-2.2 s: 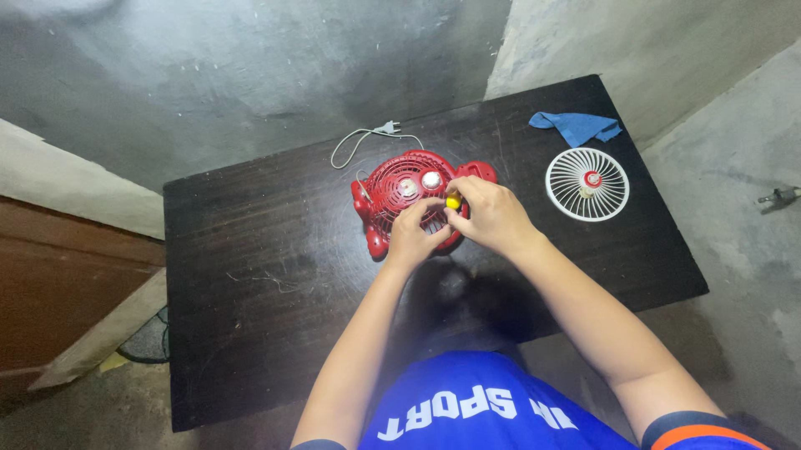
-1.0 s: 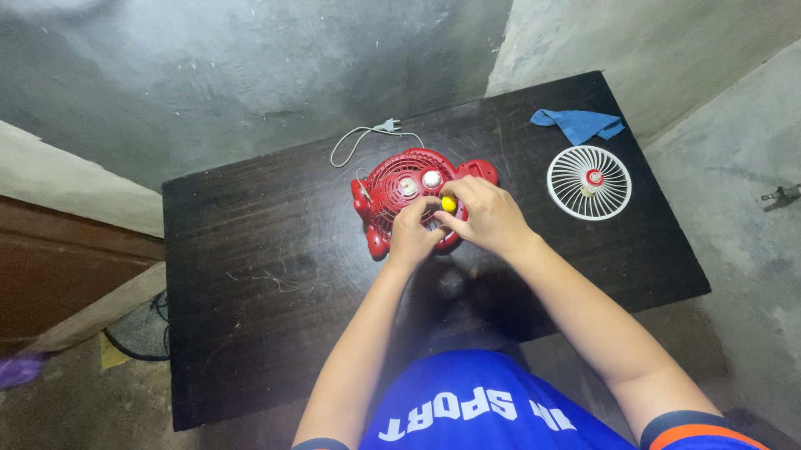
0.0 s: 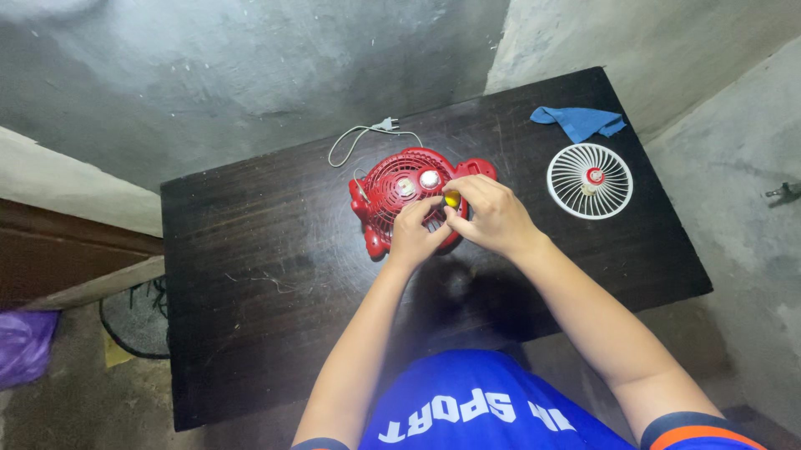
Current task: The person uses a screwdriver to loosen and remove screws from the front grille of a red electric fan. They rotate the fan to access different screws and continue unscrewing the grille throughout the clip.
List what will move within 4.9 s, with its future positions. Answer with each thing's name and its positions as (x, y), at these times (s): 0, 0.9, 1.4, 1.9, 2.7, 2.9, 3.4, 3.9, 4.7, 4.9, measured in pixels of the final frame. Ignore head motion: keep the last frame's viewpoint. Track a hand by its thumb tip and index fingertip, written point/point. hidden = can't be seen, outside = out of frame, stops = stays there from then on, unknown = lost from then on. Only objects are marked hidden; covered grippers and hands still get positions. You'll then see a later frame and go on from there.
yellow and black screwdriver: (451, 201) (453, 202) (454, 202) (454, 202) (448, 207) (446, 208) (447, 204) (448, 203) (502, 194) (501, 202)
left hand: (453, 221)/(443, 199) (451, 221)/(442, 201) (453, 224)/(443, 202) (451, 222)/(443, 202) (446, 224)/(438, 206) (447, 224)/(439, 209) (448, 224)/(439, 205) (451, 223)/(442, 204) (446, 247)/(451, 237) (442, 245)/(450, 229)
right hand: (450, 211)/(449, 189) (449, 211)/(450, 194) (449, 212)/(450, 194) (450, 212)/(451, 195) (445, 216)/(445, 201) (445, 218)/(443, 199) (446, 216)/(445, 195) (447, 216)/(445, 194) (493, 217)/(503, 215) (491, 230)/(502, 229)

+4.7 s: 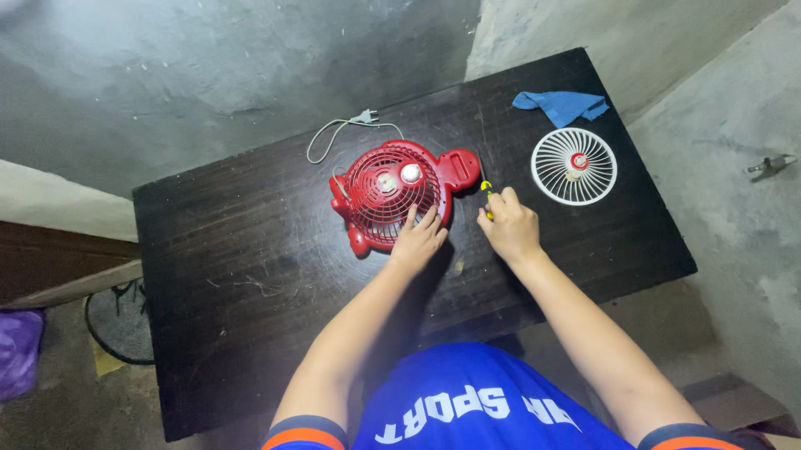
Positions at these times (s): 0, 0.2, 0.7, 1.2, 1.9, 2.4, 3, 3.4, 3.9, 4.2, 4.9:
red electric fan: (396, 195) (396, 195) (396, 195) (396, 195) (396, 195) (396, 195) (394, 198) (395, 196) (365, 219) (346, 209) (335, 219)
yellow and black screwdriver: (487, 191) (486, 198) (478, 216) stops
left hand: (435, 241)/(439, 231) (430, 240)/(438, 223) (439, 239)/(441, 226) (440, 234)/(442, 224) (436, 237)/(440, 223) (430, 244)/(438, 228) (390, 224)/(347, 226) (399, 219)/(367, 222) (342, 193)/(332, 191) (373, 213)/(331, 201) (380, 252)/(346, 207)
right hand: (481, 210)/(490, 208) (479, 224)/(490, 223) (467, 250)/(469, 235) (467, 251)/(469, 237) (467, 250)/(470, 234) (468, 252)/(474, 231) (436, 206)/(446, 175) (418, 206)/(432, 166) (369, 275)/(391, 230) (366, 198)/(368, 169) (356, 227)/(362, 182)

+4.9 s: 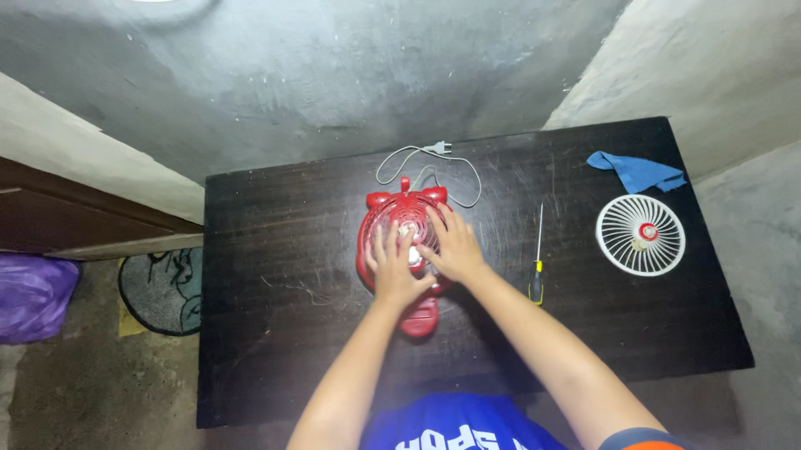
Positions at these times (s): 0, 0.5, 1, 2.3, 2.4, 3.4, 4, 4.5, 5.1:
red electric fan: (408, 244) (403, 247) (409, 248) (416, 237) (417, 239) (448, 249) stops
yellow and black screwdriver: (538, 262) (538, 262) (538, 262) (545, 259) (546, 259) (562, 257) (547, 268) stops
left hand: (434, 278)/(411, 228) (448, 264)/(387, 230) (436, 277)/(398, 220) (486, 248)/(482, 228) (475, 233)/(468, 210) (483, 249)/(451, 206) (491, 248)/(476, 214) stops
right hand: (416, 249)/(430, 206) (404, 245)/(400, 208) (427, 249)/(428, 209) (530, 277)/(546, 253) (534, 277)/(548, 255) (537, 264)/(559, 239) (524, 273)/(543, 250) (526, 275)/(537, 249) (536, 270)/(543, 249)

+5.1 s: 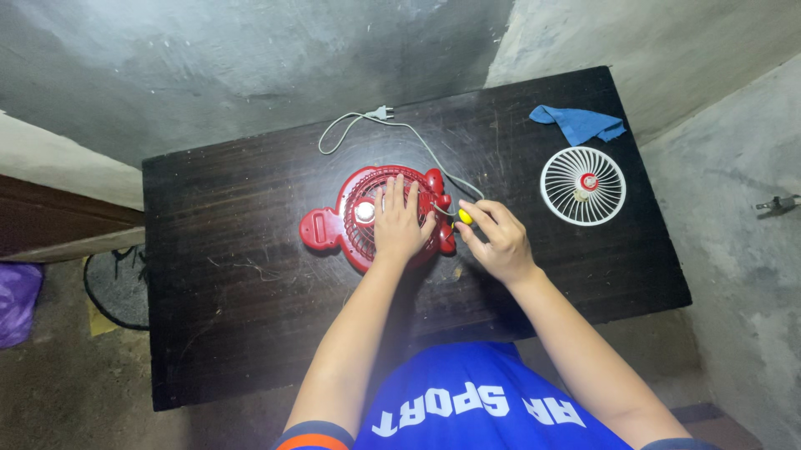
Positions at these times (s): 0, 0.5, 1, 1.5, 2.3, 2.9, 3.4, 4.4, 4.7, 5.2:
left hand: (431, 215)/(413, 181) (431, 215)/(413, 182) (436, 217)/(428, 184) (467, 232)/(465, 208) (469, 233)/(471, 208) (471, 235)/(470, 209) (469, 237)/(468, 210) (468, 230)/(463, 190) (470, 230)/(465, 189) (470, 230)/(465, 201)
right hand: (459, 225)/(462, 203) (453, 225)/(475, 211) (471, 225)/(473, 208) (468, 223)/(480, 206) (461, 216)/(476, 205) (467, 233)/(475, 208) (463, 223)/(469, 207) (458, 226)/(465, 205) (463, 219)/(468, 201) (457, 215)/(473, 196)

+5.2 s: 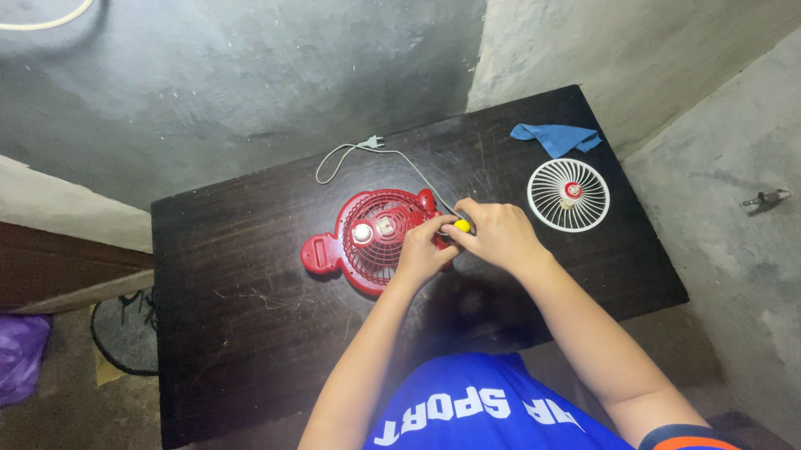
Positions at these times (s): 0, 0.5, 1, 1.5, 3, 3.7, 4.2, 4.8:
yellow and black screwdriver: (461, 228) (456, 230) (457, 231) (459, 227) (462, 234) (460, 231) (455, 240) (455, 243)
left hand: (462, 245)/(455, 219) (461, 246)/(455, 221) (458, 247)/(455, 222) (457, 242)/(453, 218) (459, 251)/(457, 222) (431, 257)/(430, 231) (426, 260)/(428, 234) (426, 261)/(429, 234)
right hand: (447, 231)/(460, 212) (458, 239)/(458, 219) (455, 239)/(455, 221) (450, 232)/(461, 222) (457, 242)/(458, 219) (457, 240)/(457, 222) (447, 234)/(458, 218) (450, 254)/(447, 209)

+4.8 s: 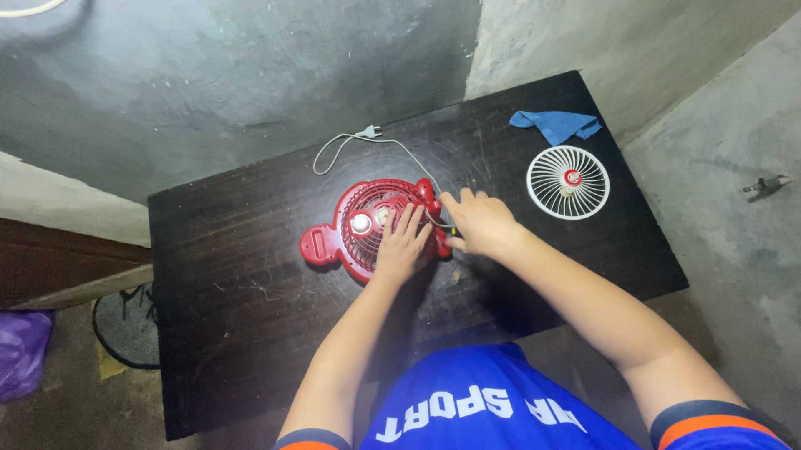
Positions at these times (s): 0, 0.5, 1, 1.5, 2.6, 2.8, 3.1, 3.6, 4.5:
right hand: (450, 242)/(446, 197) (449, 228)/(456, 205) (456, 228)/(443, 198) (450, 210)/(468, 211) (444, 235)/(454, 212) (454, 239)/(450, 218) (443, 221)/(459, 213) (460, 234)/(456, 211) (457, 237)/(456, 217)

